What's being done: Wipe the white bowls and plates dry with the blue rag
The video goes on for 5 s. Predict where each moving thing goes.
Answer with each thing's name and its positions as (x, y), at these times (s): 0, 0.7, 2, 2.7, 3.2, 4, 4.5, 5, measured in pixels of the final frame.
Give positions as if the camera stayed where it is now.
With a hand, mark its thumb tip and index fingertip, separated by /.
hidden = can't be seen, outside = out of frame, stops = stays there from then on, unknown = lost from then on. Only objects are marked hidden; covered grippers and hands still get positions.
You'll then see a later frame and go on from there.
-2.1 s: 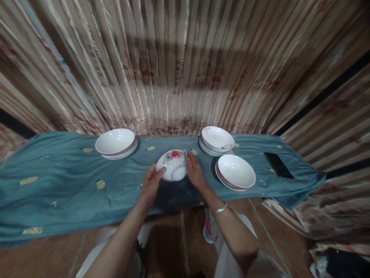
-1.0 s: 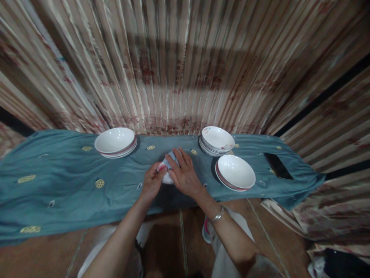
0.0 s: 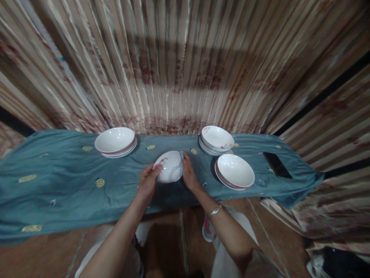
white bowl with red flowers: (169, 167) (170, 165) (164, 166) (164, 165) (160, 163) (157, 160) (161, 158) (162, 160)
blue rag: (182, 158) (185, 157) (167, 154) (178, 159) (174, 169) (161, 177) (159, 170) (167, 163)
left hand: (163, 165)/(162, 167) (164, 166)/(163, 166) (165, 167)/(164, 167) (158, 165)/(157, 164) (153, 161)/(157, 157) (152, 160)/(154, 158) (159, 163)/(159, 161) (163, 164)/(163, 161)
right hand: (184, 160)/(182, 152) (185, 158)/(183, 152) (167, 166)/(163, 153) (180, 158)/(175, 153) (176, 161)/(176, 156) (163, 187)/(164, 169) (164, 178)/(157, 166) (169, 166)/(169, 151)

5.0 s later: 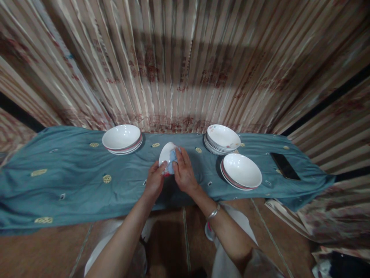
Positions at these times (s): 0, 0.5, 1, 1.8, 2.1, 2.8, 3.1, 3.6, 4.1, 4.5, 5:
white bowl with red flowers: (168, 158) (169, 158) (169, 159) (167, 158) (167, 158) (175, 159) (175, 161) (176, 160) (172, 156) (169, 152) (170, 152)
blue rag: (172, 161) (178, 160) (181, 163) (176, 172) (173, 175) (175, 163) (176, 162) (185, 154) (187, 156) (182, 161) (175, 168)
left hand: (169, 161)/(169, 158) (168, 161)/(168, 157) (167, 161)/(167, 158) (164, 159)/(164, 157) (164, 158)/(164, 157) (175, 165)/(174, 164) (175, 166)/(174, 166) (173, 164)/(173, 164) (167, 158)/(169, 155) (165, 155)/(166, 153) (169, 156)/(168, 154)
right hand: (175, 163)/(175, 148) (182, 158)/(179, 148) (183, 159)/(180, 157) (179, 170)/(178, 160) (177, 173)/(175, 161) (180, 166)/(174, 153) (180, 161)/(175, 147) (188, 148)/(181, 144) (186, 148)/(178, 152) (186, 152)/(175, 152) (181, 160)/(170, 159)

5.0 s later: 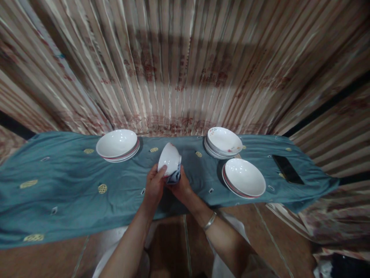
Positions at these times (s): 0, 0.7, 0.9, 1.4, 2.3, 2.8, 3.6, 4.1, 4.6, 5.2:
white bowl with red flowers: (169, 161) (174, 164) (173, 166) (176, 171) (177, 175) stops
blue rag: (175, 175) (177, 180) (181, 183) (197, 174) (186, 164) (180, 163) (171, 162) (164, 177) (165, 182) (176, 191)
left hand: (168, 166)/(167, 163) (171, 171)/(171, 173) (174, 175)/(176, 175) (182, 185)/(185, 186) (183, 193)/(187, 193) (178, 190)/(157, 172) (180, 192)/(165, 171) (181, 192)/(167, 172) (179, 194)/(165, 171) (180, 196)/(165, 170)
right hand: (180, 166)/(169, 166) (177, 171)/(168, 176) (182, 171)/(176, 180) (195, 167)/(195, 174) (184, 165)/(182, 164) (188, 164)/(182, 158) (172, 166)/(167, 163) (167, 181)/(159, 180) (170, 187)/(161, 182) (181, 196)/(172, 198)

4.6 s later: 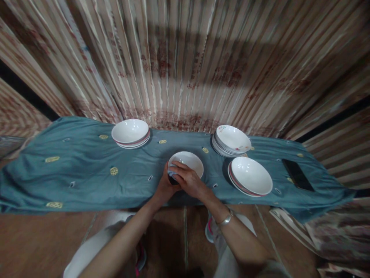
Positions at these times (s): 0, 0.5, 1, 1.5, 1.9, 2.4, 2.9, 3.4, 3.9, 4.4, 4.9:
blue rag: (172, 171) (181, 180) (200, 175) (201, 163) (198, 156) (190, 149) (181, 149) (169, 156) (168, 162) (176, 175) (191, 170)
right hand: (176, 175)/(167, 170) (185, 185)/(177, 186) (204, 181)/(196, 180) (204, 166)/(199, 161) (201, 159)/(194, 155) (191, 154)/(185, 154) (183, 154)/(177, 152) (173, 162)/(166, 161) (171, 168)/(164, 168) (179, 181)/(171, 182) (196, 185)/(186, 185)

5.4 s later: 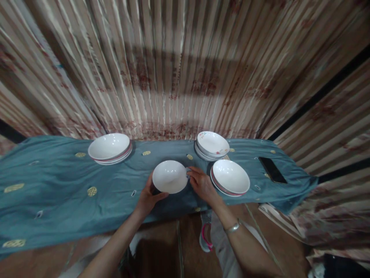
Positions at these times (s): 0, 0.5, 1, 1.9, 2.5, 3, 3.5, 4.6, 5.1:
white bowl with red flowers: (170, 177) (170, 177) (167, 174) (229, 168) (230, 174) (227, 174) (232, 177) stops
blue rag: (188, 173) (190, 190) (185, 191) (254, 186) hidden hidden hidden (136, 161) (136, 160)
left hand: (169, 192)/(157, 170) (167, 191)/(157, 171) (165, 187)/(155, 169) (225, 186)/(211, 164) (226, 190)/(215, 170) (228, 194)/(213, 171) (208, 192)/(194, 172) (105, 162)/(88, 161) unknown
right hand: (192, 178)/(185, 175) (190, 177)/(185, 183) (181, 174)/(180, 181) (252, 168)/(244, 167) (249, 174)/(246, 177) (248, 175)/(244, 177) (240, 171)/(233, 166) (124, 149)/(129, 145) (124, 151)/(125, 147)

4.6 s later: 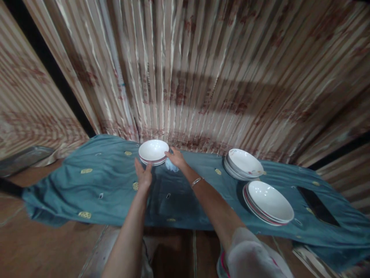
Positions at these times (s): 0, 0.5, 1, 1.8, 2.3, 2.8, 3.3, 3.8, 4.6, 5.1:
blue rag: (171, 164) (171, 164) (176, 162) (216, 206) (225, 200) (205, 187) (202, 185) (203, 173) (216, 178) (211, 188)
white bowl: (154, 150) (153, 150) (157, 143) (202, 181) (207, 183) (207, 182) (211, 181) (214, 181) stops
right hand: (164, 152)/(167, 149) (163, 154)/(163, 151) (169, 149)/(169, 143) (213, 189)/(212, 180) (223, 183)/(223, 178) (210, 182)/(209, 172) (206, 192)/(198, 185) (204, 183)/(200, 171) (217, 187)/(211, 181) (215, 197)/(209, 193)

